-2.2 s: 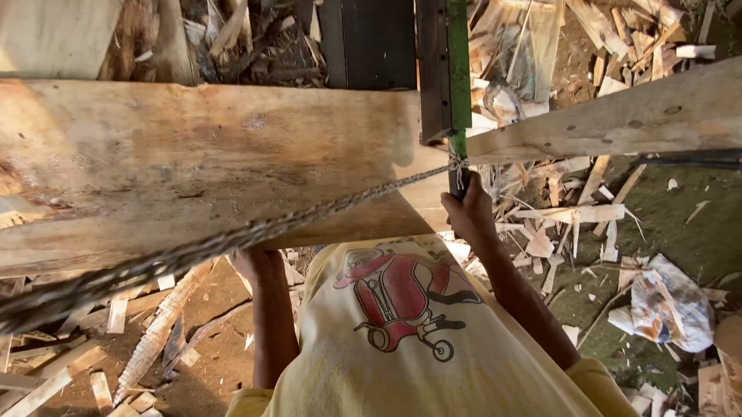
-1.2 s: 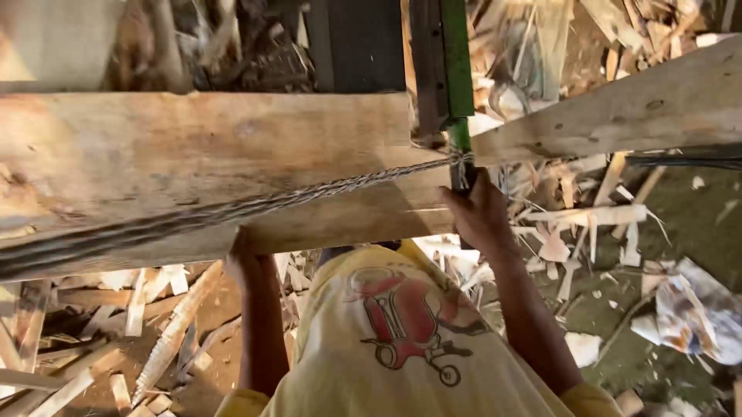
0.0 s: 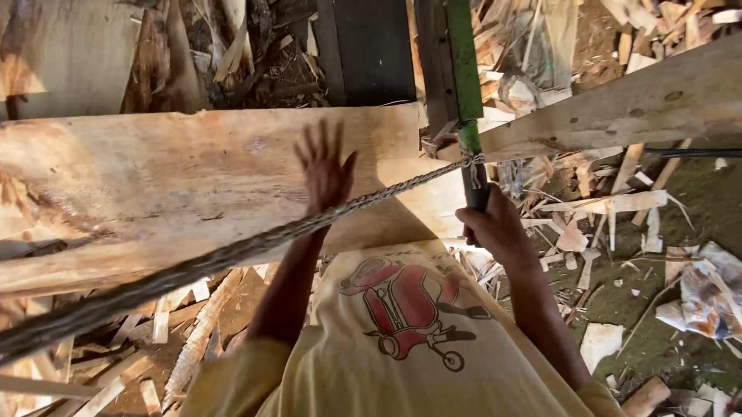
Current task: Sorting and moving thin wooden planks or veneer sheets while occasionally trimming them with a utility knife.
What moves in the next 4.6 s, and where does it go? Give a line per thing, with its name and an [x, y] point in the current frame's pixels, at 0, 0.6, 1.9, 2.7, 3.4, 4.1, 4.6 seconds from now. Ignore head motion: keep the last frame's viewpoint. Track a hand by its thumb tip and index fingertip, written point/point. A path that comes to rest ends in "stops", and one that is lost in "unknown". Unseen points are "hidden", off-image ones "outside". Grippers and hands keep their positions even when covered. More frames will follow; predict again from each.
long wood veneer sheet: [209, 191] [224, 162] [184, 177] [120, 150] [68, 124] [200, 302] [200, 302]
green guillotine cutter arm with black handle: [452, 70] [445, 78] [470, 40] [431, 21] outside stops
left hand: [356, 153]/[331, 123] [378, 130]/[342, 95] [311, 97]/[277, 81] [365, 88]/[355, 62] [354, 72]/[348, 71] [323, 123]/[321, 99] [514, 202]/[501, 192]
right hand: [461, 211]/[472, 206] [458, 200]/[470, 194] [473, 191]/[483, 193] [461, 188]/[481, 175] [360, 76]/[370, 62] [304, 182]/[299, 170] outside

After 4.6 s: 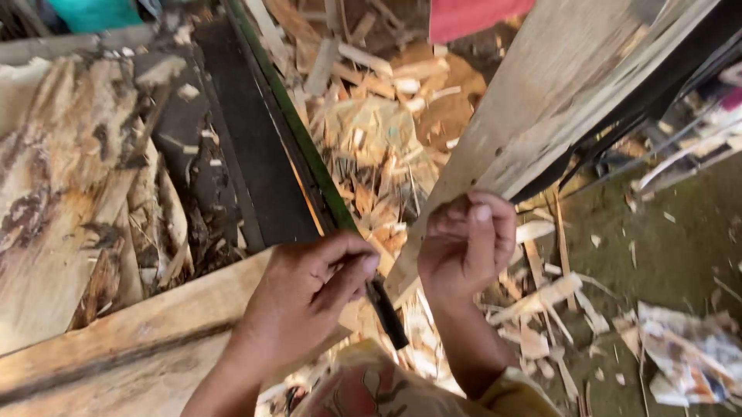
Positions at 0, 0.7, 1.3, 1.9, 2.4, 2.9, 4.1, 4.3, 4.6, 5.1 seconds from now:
long wood veneer sheet: [151, 365] [151, 365] [151, 365] [151, 365] [54, 367] [59, 366] [49, 359] [77, 371] [62, 402] [70, 387]
red utility knife with black lanyard: hidden outside [484, 208] [314, 341] [310, 251] [314, 241] [352, 215] [362, 255] [335, 254] [254, 254]
right hand: [484, 207]/[474, 200] [649, 244]/[638, 229] [617, 227]/[614, 210] [350, 328]/[336, 313] [313, 248]/[320, 228] [313, 239]/[317, 223] [347, 221]/[362, 203] [350, 231]/[365, 225] [334, 259]/[349, 246] [242, 257]/[248, 237]

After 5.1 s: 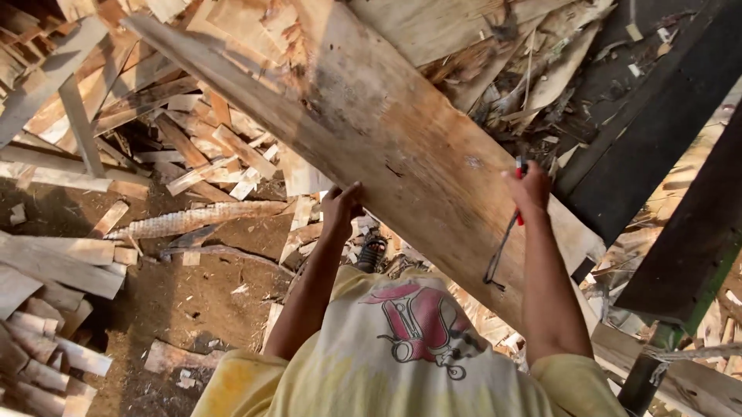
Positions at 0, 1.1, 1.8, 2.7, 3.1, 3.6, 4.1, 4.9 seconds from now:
long wood veneer sheet: [371, 139] [333, 110] [322, 98] [316, 95] [318, 98] [321, 99] [317, 109] [317, 109]
red utility knife with black lanyard: [521, 189] [540, 231] [541, 265] [517, 213] [511, 215] [505, 244] [516, 277] [550, 357]
left hand: [355, 182]/[356, 185] [384, 161]/[352, 137] [488, 167]/[486, 141] [496, 212]/[517, 189] [498, 214]/[519, 189] [501, 211]/[520, 188] [520, 244]/[526, 245] [534, 337]/[547, 317]
right hand: [504, 173]/[525, 165] [544, 207]/[542, 206] [539, 259]/[547, 250] [514, 220]/[540, 202] [503, 227]/[531, 207] [500, 254]/[522, 229] [525, 273]/[532, 257] outside

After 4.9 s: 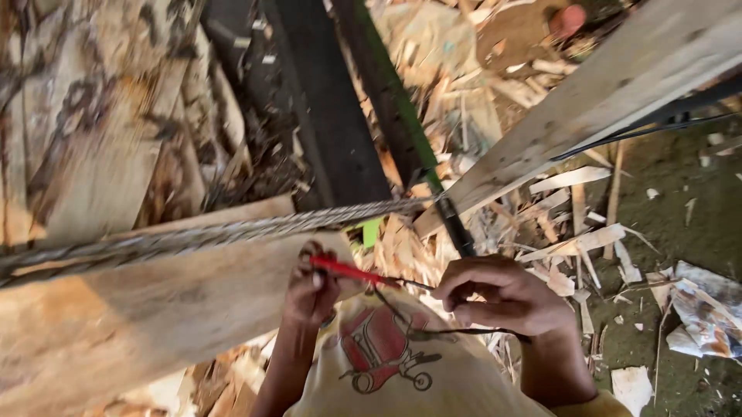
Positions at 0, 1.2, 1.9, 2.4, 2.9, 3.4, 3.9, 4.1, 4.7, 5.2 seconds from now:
long wood veneer sheet: [133, 313] [133, 313] [133, 313] [133, 313] [136, 303] [182, 273] [103, 239] [154, 175] [230, 140] [225, 129]
red utility knife with black lanyard: [345, 270] outside outside hidden hidden hidden hidden hidden hidden hidden
left hand: [317, 277]/[317, 255] outside outside [427, 294]/[434, 277] [214, 320]/[213, 335] [213, 296]/[213, 296] [129, 246]/[115, 237] [148, 154]/[110, 156] [229, 258]/[217, 252] [216, 241]/[184, 233]
right hand: [454, 312]/[438, 296] outside [708, 226]/[694, 216] unknown

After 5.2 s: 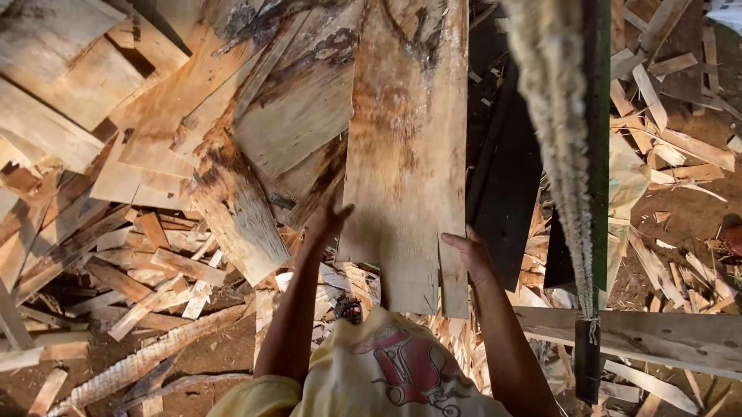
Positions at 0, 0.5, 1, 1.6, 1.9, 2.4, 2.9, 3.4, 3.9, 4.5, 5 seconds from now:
long wood veneer sheet: [408, 127] [454, 130] [448, 147] [414, 138] [340, 176] [252, 146] [324, 30] [479, 72] [520, 107] [529, 118] [528, 125]
green guillotine cutter arm with black handle: [586, 162] [586, 162] [586, 162] [586, 162] [586, 162] [586, 162] [586, 162] [586, 162] [586, 162] [639, 174] [619, 177]
left hand: [352, 208]/[334, 183] [394, 189]/[424, 181] [360, 208]/[380, 208] [309, 187]/[317, 163] [222, 185]/[238, 157] [236, 154]/[222, 139] [238, 83]/[156, 62] [344, 219]/[343, 209] [373, 242]/[375, 223] [402, 239]/[402, 218] [406, 232]/[405, 207]
right hand: [446, 234]/[449, 217] [401, 220]/[405, 197] [447, 259]/[463, 244] [450, 219]/[480, 191] [421, 163]/[428, 143] [261, 168]/[252, 126] [341, 52]/[351, 64] [513, 152]/[515, 155] [536, 333]/[528, 323] [565, 329]/[572, 320] [568, 338]/[573, 329]

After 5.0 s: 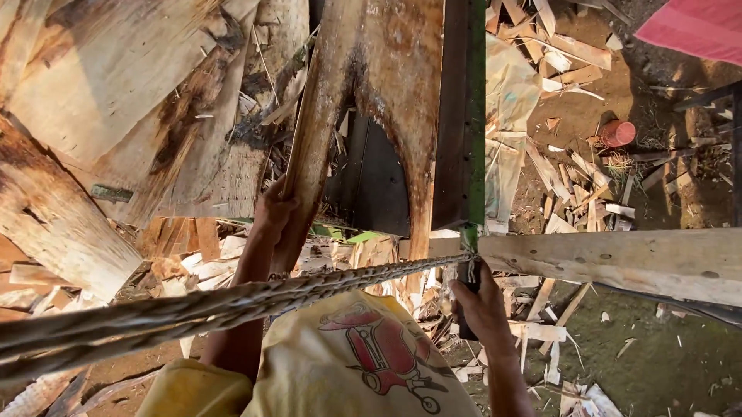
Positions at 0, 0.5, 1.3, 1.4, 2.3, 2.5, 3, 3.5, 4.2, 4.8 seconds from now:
long wood veneer sheet: [383, 64] [376, 55] [374, 62] [375, 63] [395, 60] [399, 61] [392, 70] [394, 67] [417, 89] [292, 147]
green guillotine cutter arm with black handle: [461, 122] [449, 125] [460, 132] [467, 134] [480, 124] stops
left hand: [297, 202]/[291, 175] [304, 187]/[299, 160] [304, 185]/[304, 174] [305, 182]/[306, 174] [366, 165]/[363, 163] [367, 131]/[363, 129] [362, 143]/[357, 134] [364, 139]/[362, 137] [395, 105]/[399, 101] [321, 223]/[320, 211]
right hand: [454, 281]/[460, 270] [434, 275]/[442, 263] [441, 275]/[449, 276] [452, 274]/[460, 276] [387, 265]/[403, 250] [387, 281]/[399, 258] [401, 283]/[406, 260] [399, 268]/[408, 237] [421, 304]/[427, 293] [507, 291]/[511, 277]

